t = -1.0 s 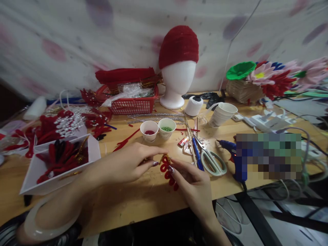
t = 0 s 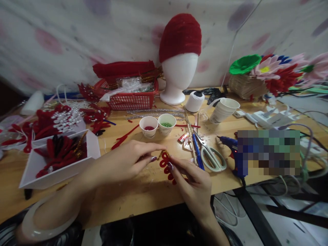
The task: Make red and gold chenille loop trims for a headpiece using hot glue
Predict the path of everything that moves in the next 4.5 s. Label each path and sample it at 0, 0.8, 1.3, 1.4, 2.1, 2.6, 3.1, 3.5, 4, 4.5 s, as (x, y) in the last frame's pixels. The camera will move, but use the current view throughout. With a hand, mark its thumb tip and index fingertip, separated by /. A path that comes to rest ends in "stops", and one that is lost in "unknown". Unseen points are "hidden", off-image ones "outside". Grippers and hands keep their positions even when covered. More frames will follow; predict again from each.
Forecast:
red looped chenille trim: (168, 169) (168, 170) (172, 168) (173, 168) (178, 169) (180, 166) (179, 167) (178, 167) (177, 168) (175, 172)
gold tinsel pipe cleaner: (160, 154) (159, 158) (170, 153) (159, 157) (177, 151) (165, 154) (134, 158) (104, 163) (104, 162) (107, 161)
left hand: (151, 156)/(167, 150) (153, 158)/(167, 153) (165, 151)/(167, 156) (166, 155)/(170, 155) (172, 156)/(180, 152) (169, 155)/(176, 151) unknown
right hand: (171, 167)/(167, 157) (172, 166)/(168, 159) (175, 166)/(172, 157) (176, 165)/(173, 156) (182, 165)/(180, 157) (184, 163)/(184, 154) (183, 163)/(182, 154) (182, 163)/(180, 155) (180, 164)/(178, 155) (177, 164)/(174, 156)

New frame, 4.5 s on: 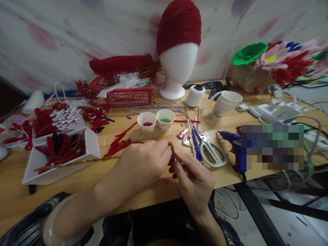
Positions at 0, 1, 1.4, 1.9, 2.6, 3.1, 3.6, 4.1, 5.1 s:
red looped chenille trim: (172, 167) (169, 152) (169, 165) (172, 162) (166, 164) (166, 153) hidden hidden (175, 174)
gold tinsel pipe cleaner: (102, 158) (169, 147) (165, 146) (140, 210) (147, 195) (136, 192) (166, 227) outside hidden
left hand: (162, 152)/(164, 158) (168, 159)/(173, 161) (161, 153)/(166, 154) (162, 155)/(170, 149) (156, 149)/(159, 147) (141, 143)/(142, 142) (131, 133)/(139, 141) (104, 175)/(144, 172) (109, 188)/(132, 187)
right hand: (175, 160)/(171, 152) (175, 157)/(172, 151) (169, 156)/(166, 148) (169, 152)/(171, 145) (165, 159)/(161, 152) (165, 150)/(163, 144) (141, 156)/(137, 157) (138, 181)/(142, 183) (131, 229)/(139, 240)

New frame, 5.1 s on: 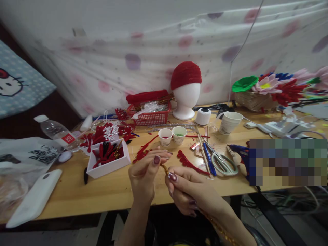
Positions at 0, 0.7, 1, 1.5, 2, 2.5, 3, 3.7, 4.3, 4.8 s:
gold tinsel pipe cleaner: (206, 215) (195, 213) (195, 220) (159, 177) (159, 174) (182, 204) (188, 202) (175, 147) (207, 210) (200, 207)
left hand: (158, 155)/(166, 161) (159, 169)/(166, 163) (154, 160)/(163, 163) (153, 158)/(153, 163) (149, 150)/(149, 156) (169, 143)/(170, 153) (184, 149)/(187, 151) (179, 143)/(175, 138) (175, 150)/(171, 141) (175, 150)/(179, 146)
right hand: (169, 174)/(171, 189) (162, 172)/(169, 195) (159, 177)/(171, 198) (161, 187)/(171, 196) (160, 182)/(169, 195) (180, 147)/(174, 145) (182, 139)/(179, 144) (176, 153)/(176, 163) (176, 159)/(175, 169) (171, 156)/(180, 169)

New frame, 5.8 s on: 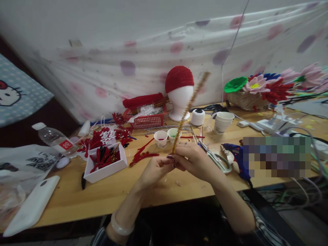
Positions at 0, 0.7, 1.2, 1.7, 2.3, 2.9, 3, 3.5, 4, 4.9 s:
red looped chenille trim: (181, 165) (181, 165) (181, 165) (181, 165) (181, 165) (181, 165) (181, 165) (178, 159) (172, 157) (161, 168)
gold tinsel pipe cleaner: (188, 109) (136, 145) (143, 145) (142, 152) (155, 140) (155, 135) (153, 135) (124, 149) (125, 153) (121, 149)
left hand: (180, 164)/(182, 166) (172, 160)/(175, 166) (180, 166)/(186, 178) (173, 170)/(178, 177) (160, 157)/(166, 159) (164, 153)/(166, 153) (170, 157)/(169, 154) (158, 158)/(155, 158) (154, 153)/(152, 157) (154, 153)/(153, 153)
right hand: (172, 153)/(179, 167) (168, 153)/(171, 161) (171, 161)/(176, 166) (169, 160)/(174, 166) (170, 156)/(176, 163) (170, 151)/(173, 158) (168, 151)/(171, 158) (182, 162)/(185, 163) (174, 158)/(170, 154) (164, 172)/(161, 170)

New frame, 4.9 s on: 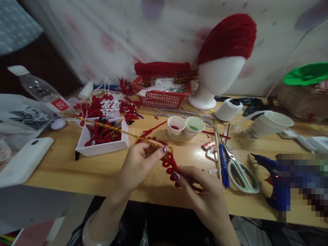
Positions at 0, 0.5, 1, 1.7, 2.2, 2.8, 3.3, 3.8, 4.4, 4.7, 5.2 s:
red looped chenille trim: (171, 168) (176, 175) (177, 170) (183, 177) (186, 185) (184, 180) (183, 179) (181, 179) (184, 181) (185, 181) (182, 177)
gold tinsel pipe cleaner: (123, 132) (122, 130) (128, 130) (112, 131) (129, 131) (120, 145) (112, 154) (114, 161) (101, 180) (103, 179) (102, 160)
left hand: (168, 149)/(166, 148) (172, 160)/(170, 158) (172, 153)/(173, 152) (178, 160)/(178, 161) (177, 163)/(173, 162) (176, 160)/(175, 161) (170, 157)/(169, 158) (174, 161)/(173, 153) (178, 169)/(179, 166) (178, 168)/(181, 164) (175, 162)/(179, 156)
right hand: (176, 176)/(171, 172) (182, 183)/(176, 179) (185, 181)/(179, 161) (188, 177)/(184, 161) (188, 178)/(184, 166) (188, 178)/(185, 162) (188, 180)/(184, 170) (185, 178)/(186, 163) (187, 178)/(185, 167) (188, 177)/(181, 167) (186, 176)/(181, 167)

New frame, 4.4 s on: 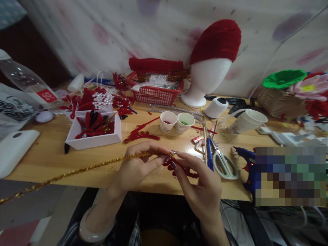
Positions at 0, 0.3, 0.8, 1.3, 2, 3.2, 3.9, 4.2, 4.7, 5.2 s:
red looped chenille trim: (173, 167) (174, 167) (172, 164) (172, 161) (176, 161) (176, 163) (178, 163) (179, 163) (176, 168) (171, 169)
gold tinsel pipe cleaner: (95, 166) (97, 166) (95, 147) (117, 131) (125, 139) (141, 137) (144, 138) (142, 137) (97, 158) (104, 178)
left hand: (168, 157)/(169, 153) (168, 156)/(172, 152) (166, 151)/(170, 146) (167, 150)/(167, 146) (173, 153)/(172, 145) (168, 158)/(175, 156) (170, 158)/(175, 157) (176, 156)/(172, 149) (166, 156)/(160, 155) (158, 156)/(153, 156)
right hand: (176, 165)/(175, 155) (177, 165)/(171, 155) (176, 164)/(171, 156) (176, 162)/(172, 155) (178, 159)/(176, 152) (180, 159)/(178, 153) (182, 159)/(180, 153) (182, 158)/(180, 152) (178, 160)/(175, 156) (173, 162)/(170, 156)

